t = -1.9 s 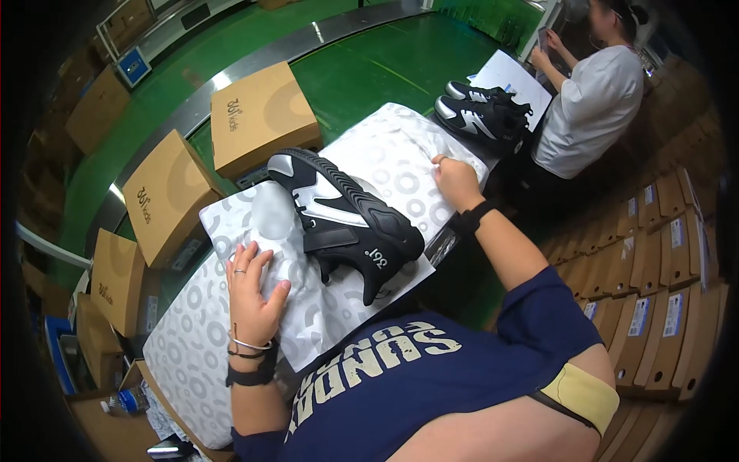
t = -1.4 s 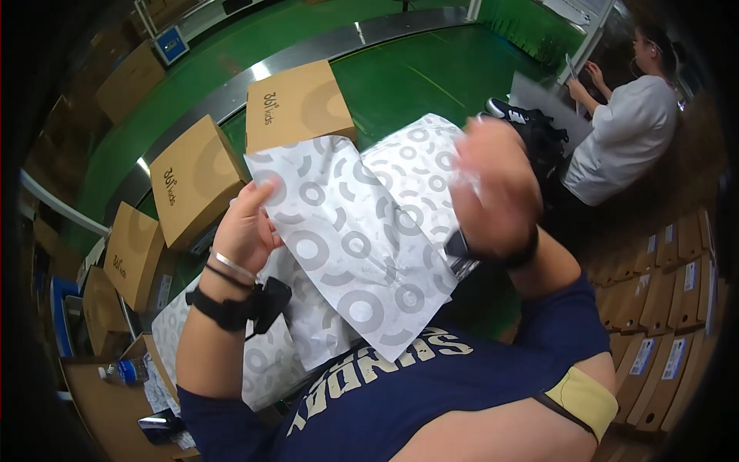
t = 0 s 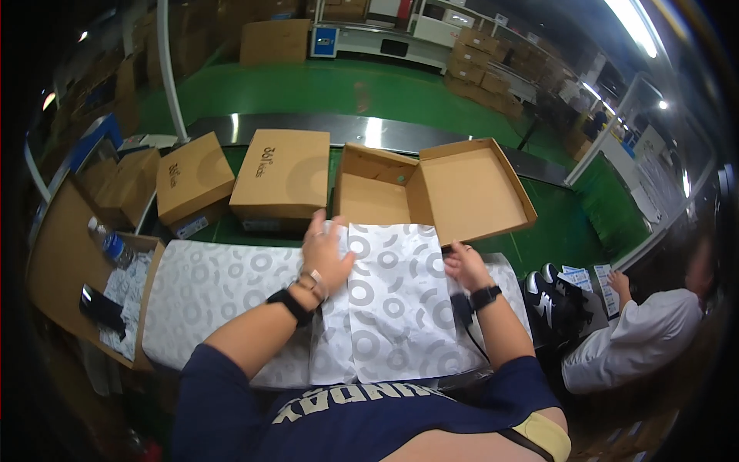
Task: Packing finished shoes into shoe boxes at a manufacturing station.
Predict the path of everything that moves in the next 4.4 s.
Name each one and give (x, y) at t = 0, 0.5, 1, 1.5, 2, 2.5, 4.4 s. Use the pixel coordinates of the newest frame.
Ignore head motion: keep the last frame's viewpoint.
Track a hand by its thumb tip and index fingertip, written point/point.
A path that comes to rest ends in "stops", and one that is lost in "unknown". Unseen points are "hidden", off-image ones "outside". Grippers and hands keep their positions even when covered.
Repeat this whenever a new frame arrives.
patterned white tissue sheet: (385, 303) (383, 266) (374, 199) (343, 196) (343, 196) (343, 196) hidden
brown 361 kids shoe box: (410, 194) (427, 175) (427, 175) (427, 175) (427, 175) (427, 175) (363, 193)
left hand: (351, 260)/(344, 225) (327, 300)/(313, 258) (345, 204)/(340, 196) (129, 287)/(121, 286) (118, 308)/(119, 313) (96, 274)/(98, 273) (315, 238)/(301, 207)
right hand: (453, 245)/(451, 244) (421, 334)/(425, 289) (380, 240)/(389, 225) (394, 290)/(397, 268) (393, 277)/(394, 264) (388, 275)/(390, 262) (500, 217)/(516, 241)

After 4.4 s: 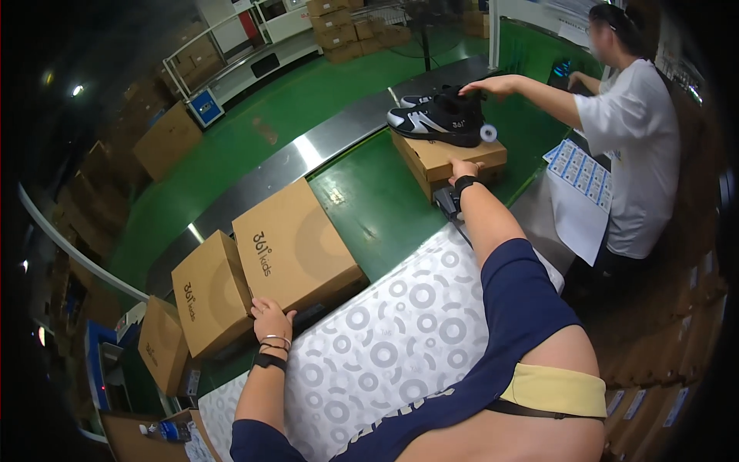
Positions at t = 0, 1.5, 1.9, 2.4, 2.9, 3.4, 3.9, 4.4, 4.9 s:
brown 361 kids shoe box: (294, 252) (254, 257) stops
brown 361 kids shoe box: (448, 158) (314, 252) stops
black and silver sneaker with tag: (436, 122) (341, 222) (337, 214) (311, 261) (352, 360) (372, 337) hidden hidden hidden
black and silver sneaker: (430, 100) (373, 194) (368, 190) (349, 206) (349, 206) (349, 206) (349, 206) (349, 206) (334, 236)
patterned white tissue sheet: (375, 335) (375, 335) (375, 335) (375, 335) (375, 335) (301, 414) (358, 343) (382, 360) (367, 344)
left hand: (294, 312)/(262, 296) (323, 177)/(319, 179) (319, 189)/(313, 183) (311, 341)/(275, 320) (257, 446)/(242, 445) (256, 456)/(238, 455) outside/(375, 449) (408, 363)/(410, 316) (428, 362)/(433, 308)
right hand: (451, 156)/(486, 166) (360, 165)/(356, 154) (358, 164)/(358, 163) (274, 267)/(261, 218) (317, 339)/(316, 315) (321, 334)/(327, 307) (363, 294)/(352, 275) (377, 253)/(378, 216) (343, 232)/(342, 209)

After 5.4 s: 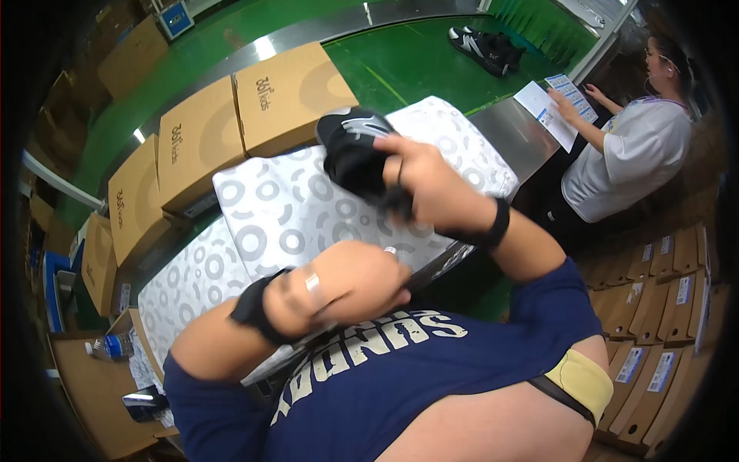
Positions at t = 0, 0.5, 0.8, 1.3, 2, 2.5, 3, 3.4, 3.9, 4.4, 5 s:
brown 361 kids shoe box: (291, 99) (291, 99) (291, 99) (291, 99) (275, 102) (300, 83) (290, 100) stops
black and silver sneaker: (364, 159) (359, 218) (359, 218) (359, 218) hidden hidden hidden hidden hidden hidden hidden
patterned white tissue sheet: (294, 219) (295, 243) (288, 240) (349, 182) (325, 225) (320, 223) (314, 230) (273, 136) (281, 104) (268, 111) (268, 111)
left hand: (392, 290)/(381, 276) (295, 270)/(282, 239) (295, 267)/(283, 237) (212, 186)/(240, 166) (240, 202)/(234, 175) (243, 198)/(225, 167) (266, 263)/(241, 236) (225, 172)/(215, 137) (270, 164)/(261, 150) (126, 334)/(121, 331) (118, 335)/(111, 332)
right hand: (393, 195)/(387, 182) (474, 181)/(474, 175) (474, 175)/(474, 173) (431, 291)/(432, 294) (307, 126)/(292, 116) (368, 80)/(365, 76) (369, 198)/(368, 170) (319, 155)/(317, 131) (302, 177)/(298, 160) (381, 197)/(370, 161) (381, 195)/(369, 159)

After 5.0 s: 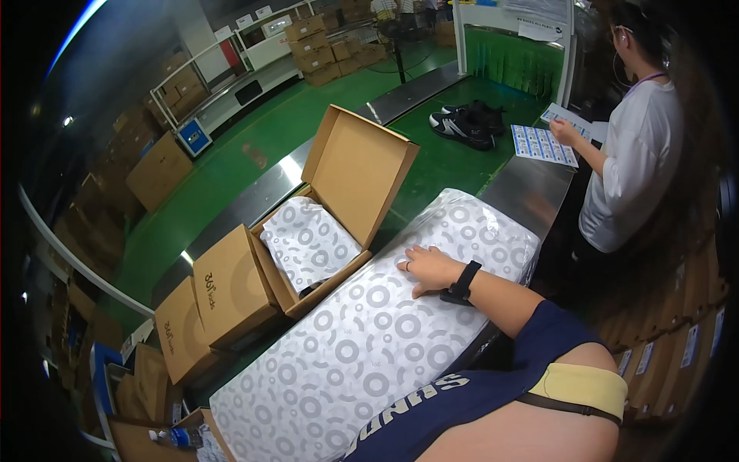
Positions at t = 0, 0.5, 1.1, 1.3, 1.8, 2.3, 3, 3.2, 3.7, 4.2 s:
brown 361 kids shoe box: (323, 229) (323, 229) (323, 229) (323, 229) (288, 253) (287, 249) (285, 252) (288, 251) (280, 277) (280, 277)
small white desiccant packet: hidden hidden (240, 251) (259, 277) (238, 284) (299, 295) (379, 300) hidden hidden hidden
left hand: (182, 428)/(175, 424) (165, 426)/(158, 423) (227, 260)/(225, 263) (261, 273)/(259, 279) (236, 284)/(239, 283) (286, 290)/(282, 290) (280, 320)/(266, 288) (286, 318)/(267, 287) (347, 315)/(342, 295) outside
right hand: (417, 295)/(400, 266) (417, 293)/(402, 265) (400, 258)/(399, 242) (389, 246)/(391, 229) (360, 276)/(328, 249) (342, 284)/(322, 259) (391, 312)/(387, 304) (400, 325)/(400, 319) (424, 341)/(413, 329) (428, 334)/(420, 324)

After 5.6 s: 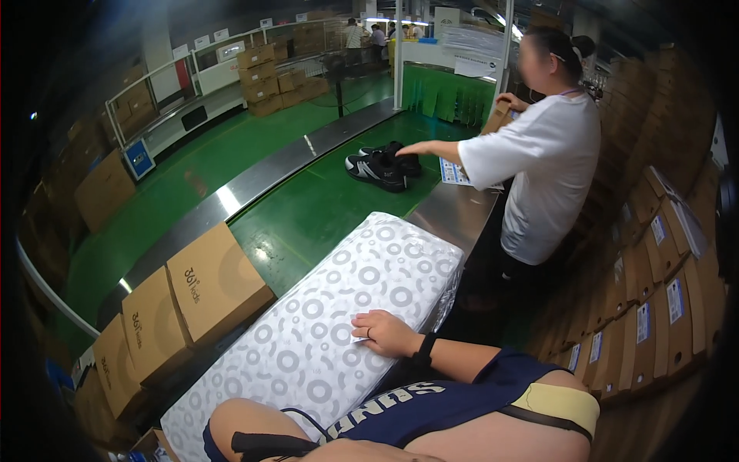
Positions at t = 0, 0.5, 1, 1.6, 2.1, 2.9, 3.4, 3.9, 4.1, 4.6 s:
small white desiccant packet: (357, 334) (362, 334) (362, 337) (363, 340) (368, 345) (368, 345) (368, 345) (368, 345) (368, 345) hidden
brown 361 kids shoe box: (498, 118) (498, 118) (498, 118) (498, 118) (340, 185) (260, 249) stops
black and silver sneaker with tag: (376, 172) (376, 172) (376, 172) (376, 172) (346, 164) (277, 224) (271, 234) (270, 249) (238, 362) (301, 366)
black and silver sneaker: (390, 156) (390, 156) (390, 156) (390, 156) (349, 146) (304, 204) (300, 214) (288, 215) stops
patterned white tissue sheet: (323, 329) (323, 329) (323, 329) (323, 329) (323, 329) (323, 329) (323, 329) (323, 329) (323, 329) (260, 416)
left hand: outside outside (447, 353)/(426, 345) (294, 330)/(267, 322) (307, 335)/(277, 323) (261, 252)/(254, 251) (257, 192)/(253, 200) (261, 309)/(247, 294) (185, 379)/(196, 350) outside
right hand: (365, 342)/(358, 334) (368, 341)/(360, 334) (369, 340)/(360, 333) (368, 342)/(346, 322) (381, 178)/(383, 184) (307, 184)/(298, 170) (287, 183)/(288, 183) (248, 239)/(238, 229) (202, 328)/(188, 297) (254, 316)/(253, 318)

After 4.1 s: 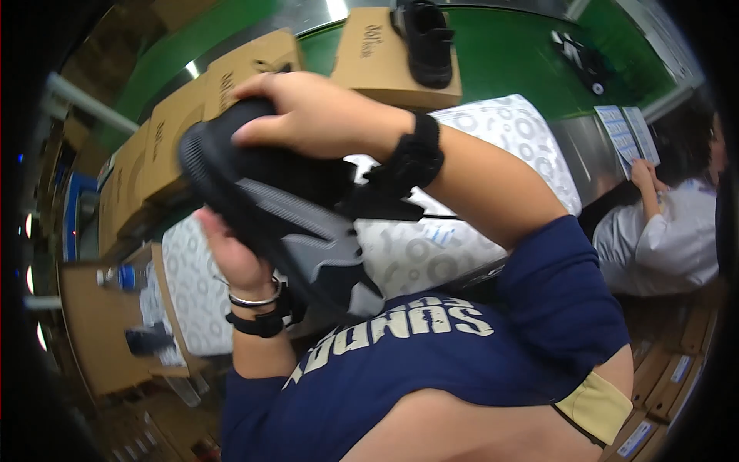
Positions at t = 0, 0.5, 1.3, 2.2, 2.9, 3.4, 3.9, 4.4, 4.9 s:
brown 361 kids shoe box: (390, 64) (390, 64) (390, 64) (390, 64) (390, 64) (390, 64) (390, 64) (390, 64) (365, 63)
black and silver sneaker with tag: (281, 202) (356, 217) hidden hidden hidden hidden hidden hidden hidden
black and silver sneaker: (425, 42) (425, 42) (425, 42) (451, 80) (428, 214) (435, 213) (435, 213) hidden hidden
patterned white tissue sheet: (398, 237) (302, 243) (406, 206) (372, 194) (330, 189) (327, 193) (333, 184) (406, 212) (391, 207)
left hand: (196, 209)/(229, 166) (215, 317)/(192, 319) (368, 239)/(367, 193) (441, 240)/(465, 177) (355, 251)/(354, 218) (339, 252)/(335, 217) (344, 258)/(335, 209) (350, 82)/(359, 92) (325, 150)/(305, 105)
right hand: (243, 141)/(242, 90) (330, 137)/(327, 139) (452, 132)/(444, 107) (497, 71)/(478, 43) (492, 243)/(492, 238) (543, 194)/(548, 189) (546, 182)/(548, 182) (493, 138)/(493, 100) (403, 100)/(386, 79)

